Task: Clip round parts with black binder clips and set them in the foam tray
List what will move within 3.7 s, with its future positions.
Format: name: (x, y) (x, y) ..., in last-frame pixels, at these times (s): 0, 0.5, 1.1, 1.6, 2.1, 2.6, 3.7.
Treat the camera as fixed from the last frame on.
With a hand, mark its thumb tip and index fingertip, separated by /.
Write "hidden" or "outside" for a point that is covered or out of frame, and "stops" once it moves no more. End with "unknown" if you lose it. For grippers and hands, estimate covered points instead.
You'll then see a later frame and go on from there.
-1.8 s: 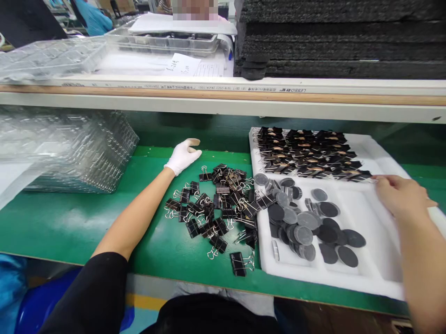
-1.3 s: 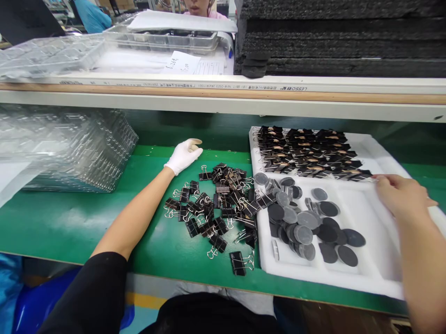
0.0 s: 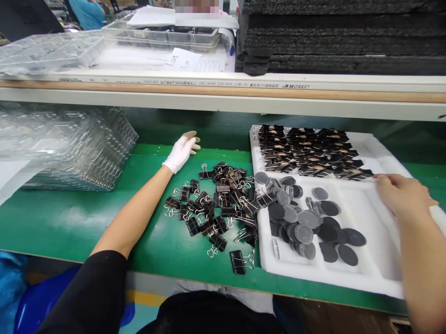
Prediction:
left hand: (195, 139)/(197, 134) (189, 136)/(195, 130) (186, 135)/(198, 133) (187, 131)/(199, 135) (184, 126)/(201, 137) (187, 136)/(200, 137) (191, 137)/(201, 138)

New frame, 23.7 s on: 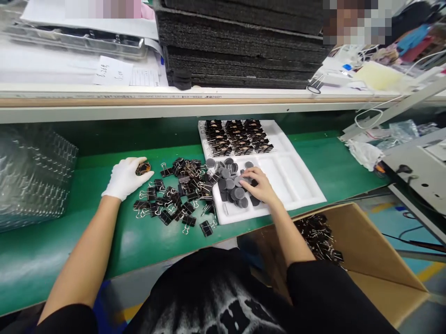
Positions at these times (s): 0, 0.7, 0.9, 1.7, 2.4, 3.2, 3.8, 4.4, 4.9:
gold-rimmed round part: (143, 168) (145, 170) (146, 170) (132, 173) stops
gold-rimmed round part: hidden hidden hidden (185, 180) (191, 188) (196, 183) (196, 192) (195, 199) (197, 180)
dark grey round disc: hidden (257, 184) (259, 180) (193, 178) (192, 186) (197, 181) (197, 194) (196, 200) (198, 179)
black binder clip: (167, 172) (167, 172) (167, 172) (167, 172) (167, 172) (158, 170) (177, 182) (185, 196) (191, 189)
left hand: (153, 172)/(146, 160) (154, 174)/(145, 156) (153, 175)/(145, 158) (192, 187)/(188, 166) (189, 192)/(189, 175) (157, 158)/(150, 170) (177, 180)/(168, 191) (185, 203)/(168, 207) (186, 198)/(172, 208)
right hand: (241, 181)/(239, 179) (248, 179)/(248, 177) (251, 178)/(252, 174) (194, 178)/(193, 176) (194, 189)/(191, 186) (197, 182)/(195, 180) (197, 194)/(193, 192) (196, 200)/(192, 200) (196, 178)/(195, 179)

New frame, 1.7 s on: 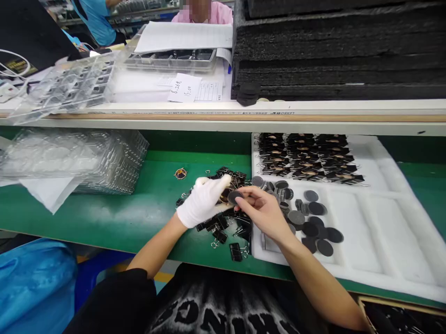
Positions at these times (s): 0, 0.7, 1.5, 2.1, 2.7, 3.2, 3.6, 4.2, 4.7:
gold-rimmed round part: (226, 194) (230, 205) (237, 201) (235, 213) (232, 219) (239, 198) (244, 194) (236, 205) (235, 209)
dark grey round disc: (235, 197) (231, 204) (238, 200) (235, 214) (233, 221) (240, 198) (245, 194) (237, 207) (236, 211)
black binder clip: (209, 178) (209, 178) (202, 173) (217, 194) (223, 210) (230, 204) (238, 202) (234, 214) hidden
black binder clip: hidden hidden hidden hidden hidden hidden (213, 202) (218, 192) (223, 207)
left hand: (232, 203)/(232, 181) (228, 208)/(231, 191) (204, 161)/(195, 171) (218, 193)/(207, 201) (221, 216)/(204, 216) (223, 213)/(207, 218) (213, 198)/(207, 210) (211, 187)/(199, 200) (219, 210)/(205, 214)
right hand: (236, 198)/(236, 194) (233, 208)/(231, 202) (238, 202)/(237, 198) (235, 215)/(231, 211) (233, 221)/(229, 219) (238, 197)/(237, 195) (244, 193)/(241, 193) (236, 207)/(227, 205) (234, 210)/(226, 210)

